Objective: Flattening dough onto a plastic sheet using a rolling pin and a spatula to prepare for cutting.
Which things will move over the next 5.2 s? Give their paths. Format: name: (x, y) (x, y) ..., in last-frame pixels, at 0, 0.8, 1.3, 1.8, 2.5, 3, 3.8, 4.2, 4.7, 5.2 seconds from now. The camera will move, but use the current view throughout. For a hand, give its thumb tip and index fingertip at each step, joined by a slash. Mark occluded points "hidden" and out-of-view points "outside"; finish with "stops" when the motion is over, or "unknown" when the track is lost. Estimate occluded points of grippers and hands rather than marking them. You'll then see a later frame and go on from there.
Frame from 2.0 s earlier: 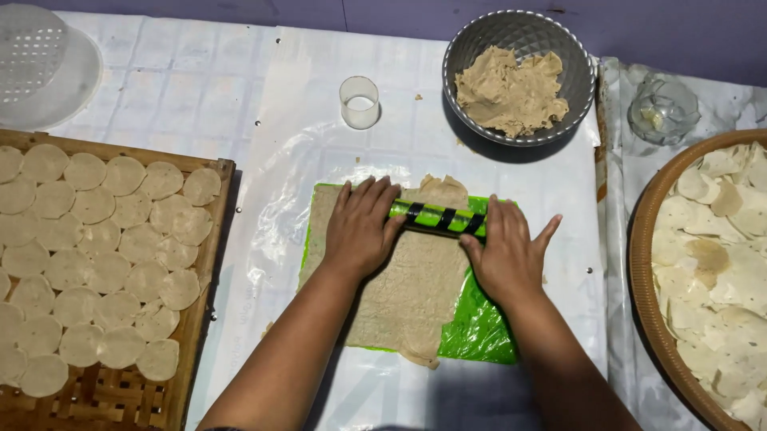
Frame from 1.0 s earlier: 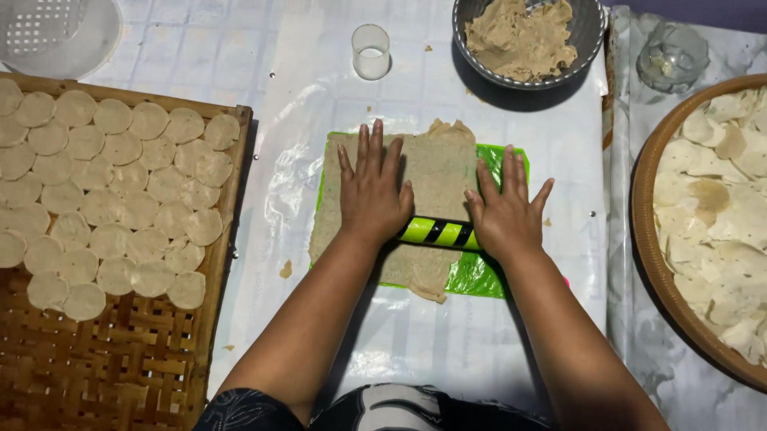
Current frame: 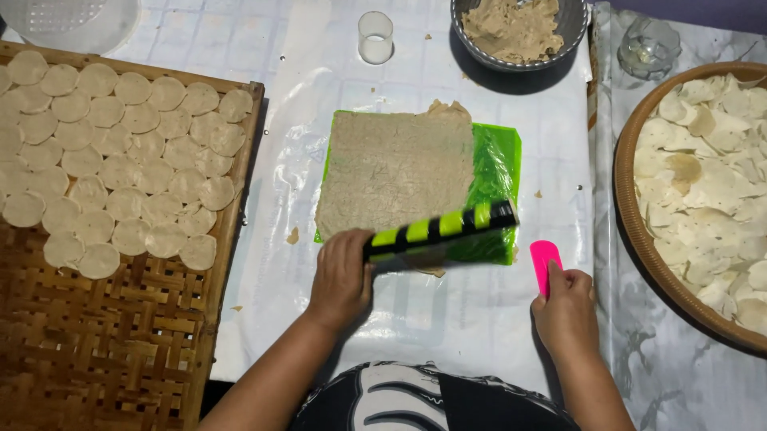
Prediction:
green and black striped rolling pin: (429, 232) (350, 148) (348, 150) (348, 150) (348, 150) (348, 150) (351, 143) stops
pink spatula: (552, 287) (444, 247) (512, 286) (463, 286) (462, 273) (496, 188) (492, 112) (548, 122) (489, 92) (504, 197)
thin dough scrap: (448, 110) (448, 110) (448, 110) (448, 110) (448, 110) (448, 110) (448, 110) (448, 110) (444, 89) (458, 183)
left hand: (371, 268)/(375, 234) (339, 209)/(311, 178) (353, 235)/(340, 207) (407, 275)/(418, 255) (380, 259)/(386, 232) (373, 255)/(382, 228) (346, 232)/(344, 205) (349, 230)/(332, 202) stops
right hand: (539, 300)/(553, 262) (418, 249)/(419, 245) (484, 274)/(496, 272) (442, 278)/(445, 283) (442, 275)/(442, 267) (481, 189)/(481, 181) (467, 119)/(471, 116) (515, 116)/(534, 113) (442, 89)/(475, 95) (492, 205)/(488, 186)

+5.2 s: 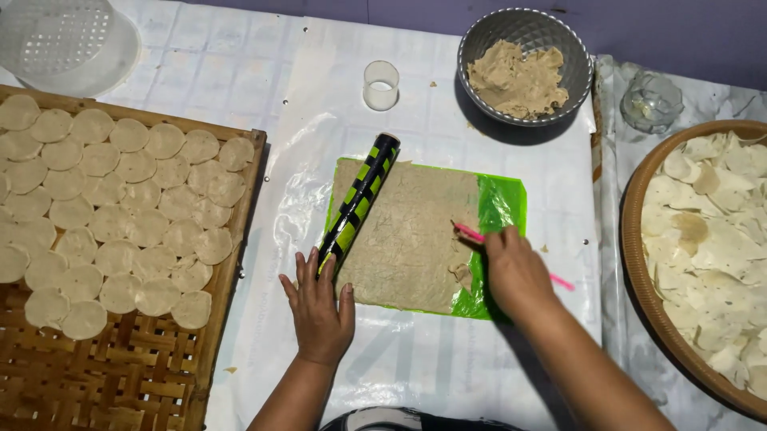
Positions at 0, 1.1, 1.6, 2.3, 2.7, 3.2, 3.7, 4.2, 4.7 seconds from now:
green and black striped rolling pin: (357, 205) (366, 163) (366, 163) (366, 163) (366, 163) (372, 167) (365, 190) (362, 190) (436, 226)
pink spatula: (509, 254) (560, 100) (525, 90) (511, 100) (512, 81) (529, 226) (515, 269) (498, 260) (688, 385)
scooped lump of dough: hidden hidden hidden (481, 76) (480, 33) (502, 185) (473, 233) (490, 239) (490, 239)
left hand: (348, 286)/(329, 256) (455, 133)/(438, 99) (481, 109)/(455, 71) (479, 105)/(450, 73) (483, 102)/(449, 71) (400, 190)/(392, 165) (355, 238)/(328, 206) (352, 231)/(328, 209) (382, 246)/(382, 208)
right hand: (497, 260)/(492, 239) (550, 91)/(558, 91) (516, 89)/(520, 90) (494, 97)/(494, 109) (495, 69)/(491, 80) (525, 238)/(517, 229) (523, 276)/(501, 244) (508, 275)/(492, 244) (674, 398)/(681, 365)

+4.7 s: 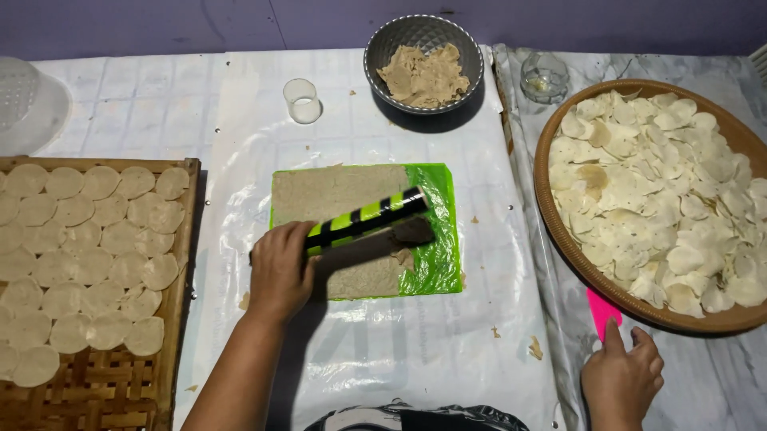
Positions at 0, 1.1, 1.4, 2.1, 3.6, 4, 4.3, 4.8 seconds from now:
green and black striped rolling pin: (342, 227) (398, 210) (399, 231) (389, 217) (378, 214) (374, 244) (382, 250) (382, 274)
left hand: (312, 259)/(305, 223) (371, 192)/(359, 163) (377, 229)/(360, 197) (364, 194)/(350, 168) (351, 190)/(337, 156) (352, 249)/(341, 218) (351, 216)/(333, 192) (353, 257)/(341, 224)
right hand: (606, 353)/(606, 321) (428, 172)/(440, 146) (436, 209)/(447, 188) (417, 179)/(432, 153) (412, 180)/(426, 153) (416, 234)/(428, 205) (420, 209)/(434, 186) (427, 246)/(429, 220)

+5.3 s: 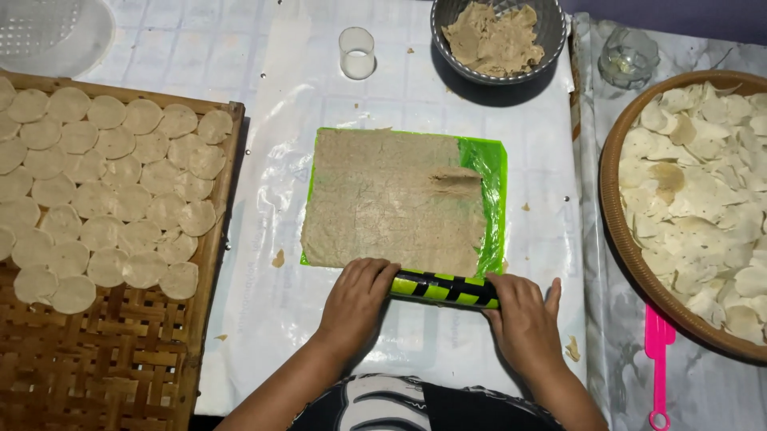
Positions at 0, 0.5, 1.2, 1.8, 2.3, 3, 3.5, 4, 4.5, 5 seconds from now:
green and black striped rolling pin: (440, 289) (448, 170) (457, 157) (446, 168) (443, 173) (445, 159) (452, 143) (453, 127) (456, 172) (464, 137)
left hand: (377, 294)/(393, 262) (393, 173)/(410, 144) (408, 164)/(415, 130) (412, 126)/(401, 98) (405, 149)/(394, 113) (401, 119)/(389, 84) (415, 80)/(397, 56) (408, 141)/(411, 106) (422, 154)/(412, 124) (411, 86)/(401, 56)
right hand: (486, 309)/(495, 273) (494, 197)/(489, 157) (500, 184)/(499, 158) (489, 142)/(505, 123) (480, 156)/(505, 128) (490, 127)/(506, 107) (520, 102)/(513, 106) (493, 151)/(492, 123) (492, 161)/(518, 140) (526, 98)/(547, 83)

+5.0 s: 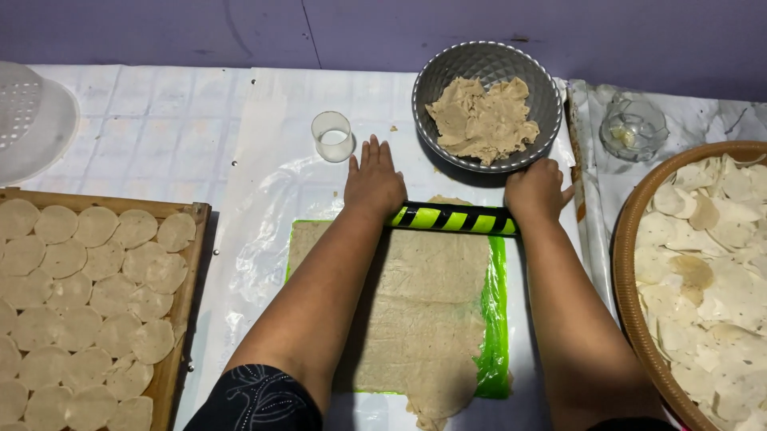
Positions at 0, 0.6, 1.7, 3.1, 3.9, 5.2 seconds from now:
green and black striped rolling pin: (453, 218) (438, 205) (424, 307) (428, 409) (336, 263) (303, 269)
pink spatula: outside outside outside outside (682, 426) (575, 368)
left hand: (394, 171)/(383, 139) (340, 192)/(337, 166) (380, 308)/(375, 275) (360, 422)/(372, 384) (323, 319)/(297, 293) (290, 340)/(268, 313)
right hand: (514, 177)/(535, 160) (487, 244)/(492, 210) (456, 321)/(479, 277) (476, 427)/(490, 379) outside (538, 405)/(546, 397)

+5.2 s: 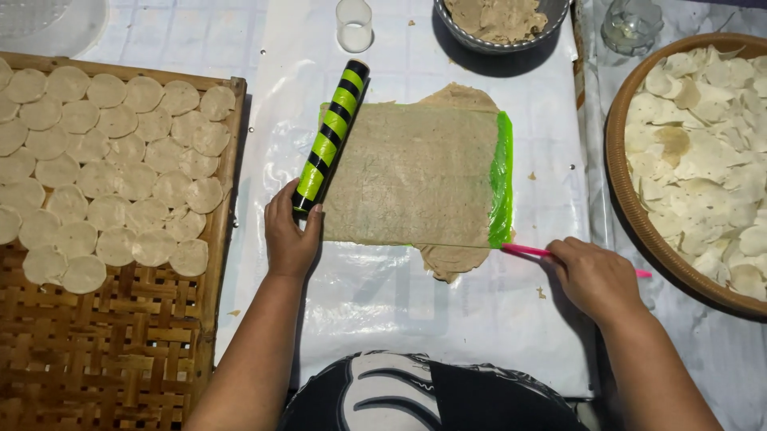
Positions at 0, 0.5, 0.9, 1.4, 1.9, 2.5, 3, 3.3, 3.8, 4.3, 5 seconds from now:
pink spatula: (573, 260) (509, 287) (555, 249) (531, 223) (465, 112) (573, 123) (506, 114) (525, 102) (566, 190) (558, 222) (468, 208)
rounded dough offcut: (454, 262) (448, 263) (501, 218) (494, 196) stops
long dough offcut: (458, 98) (458, 98) (458, 98) (458, 98) (458, 98) (458, 98) (453, 98) (474, 77) (513, 163) (475, 178) (475, 178)
left hand: (318, 208)/(297, 180) (316, 209)/(293, 181) (316, 209)/(293, 181) (316, 212)/(293, 184) (316, 214)/(292, 187) (314, 213)/(293, 186) (316, 214)/(293, 188) (315, 212)/(292, 186) (313, 214)/(292, 187) (309, 218)/(291, 184) (337, 186)/(312, 162)
right hand: (546, 261)/(553, 257) (478, 281)/(489, 278) (527, 248)/(538, 247) (527, 231)/(522, 204) (448, 108)/(450, 106) (556, 114)/(560, 111) (482, 103)/(490, 103) (511, 92)/(510, 106) (548, 181)/(548, 174) (570, 217)/(557, 197) (471, 204)/(474, 200)

